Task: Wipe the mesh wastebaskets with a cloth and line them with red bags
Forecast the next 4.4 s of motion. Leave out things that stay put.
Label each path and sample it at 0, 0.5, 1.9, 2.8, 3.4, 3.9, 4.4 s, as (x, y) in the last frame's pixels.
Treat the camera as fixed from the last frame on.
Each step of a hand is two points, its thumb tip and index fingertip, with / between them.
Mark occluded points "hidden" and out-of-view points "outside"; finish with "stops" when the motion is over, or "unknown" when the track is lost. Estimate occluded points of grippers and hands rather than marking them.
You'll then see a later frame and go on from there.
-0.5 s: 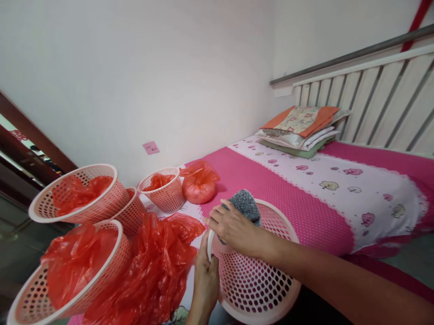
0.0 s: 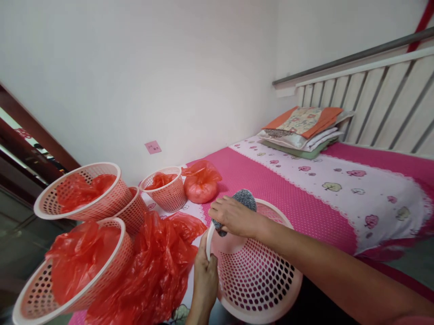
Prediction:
pink mesh wastebasket: (251, 257) (249, 257) (245, 252) (239, 254) (236, 252) stops
grey speckled cloth: (240, 206) (240, 204) (243, 209) (258, 216) (248, 216) (251, 225) (263, 237)
left hand: (214, 253)/(207, 228) (213, 249)/(208, 229) (208, 248)/(203, 231) (201, 247)/(196, 234) (214, 209)/(221, 202) (209, 210)/(215, 200) (208, 207)/(213, 203)
right hand: (216, 223)/(215, 219) (226, 215)/(226, 208) (237, 205)/(243, 202) (259, 215)/(261, 211) (245, 214)/(244, 204) (236, 206)/(238, 204) (251, 213)/(254, 211)

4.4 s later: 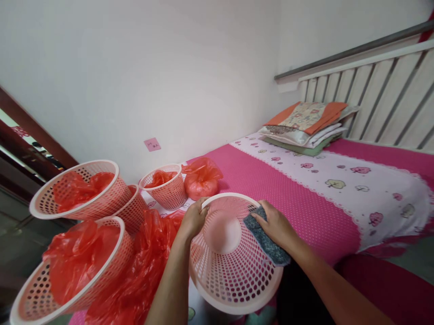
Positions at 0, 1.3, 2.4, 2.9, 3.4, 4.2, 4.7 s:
pink mesh wastebasket: (235, 251) (236, 249) (231, 244) (232, 242) (231, 240) (232, 244) (232, 244)
grey speckled cloth: (266, 237) (274, 247) (232, 205) (227, 204) (229, 198) (237, 203) hidden
left hand: (209, 205)/(215, 202) (214, 205)/(218, 204) (210, 204)/(214, 205) (206, 206)/(212, 203) (206, 203)/(211, 203) (206, 209)/(212, 207) (205, 208)/(209, 211)
right hand: (254, 212)/(256, 209) (268, 227)/(268, 223) (227, 200)/(218, 191) (219, 200)/(211, 192) (225, 198)/(223, 191) (236, 202)/(240, 199) unknown

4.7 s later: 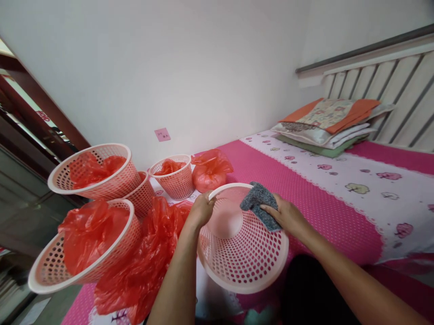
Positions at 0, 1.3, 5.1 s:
pink mesh wastebasket: (241, 237) (239, 230) (249, 232)
left hand: (215, 198)/(219, 201) (214, 193)/(217, 196) (227, 191)/(234, 193)

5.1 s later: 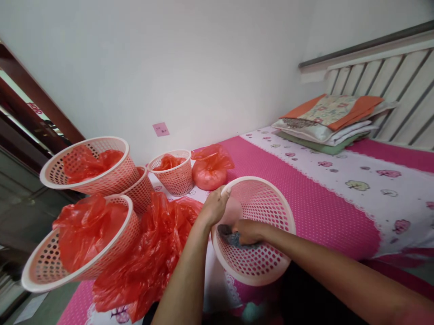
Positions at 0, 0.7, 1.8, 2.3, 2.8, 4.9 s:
grey speckled cloth: hidden (260, 261) hidden hidden (223, 237) hidden
left hand: (230, 187)/(236, 189) (228, 188)/(233, 190) (229, 188)/(234, 189) (231, 188)/(235, 187) (230, 188)/(235, 187) (232, 200)/(239, 196)

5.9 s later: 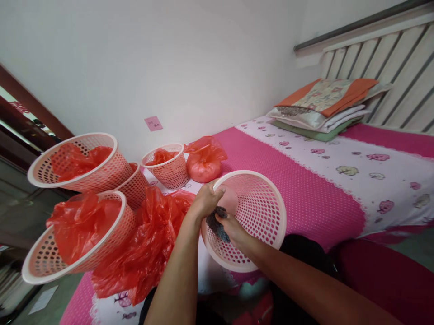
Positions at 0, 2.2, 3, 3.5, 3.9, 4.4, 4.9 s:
grey speckled cloth: (218, 225) (218, 221) (242, 238) (264, 254) (284, 243) (311, 228) (317, 187)
left hand: (225, 188)/(228, 182) (226, 189)/(231, 186) (226, 190)/(229, 185) (220, 192)/(226, 187) (219, 191)/(225, 186) (214, 196)/(226, 183) (217, 196)/(229, 183)
right hand: (211, 210)/(209, 212) (217, 225)/(218, 226) unknown

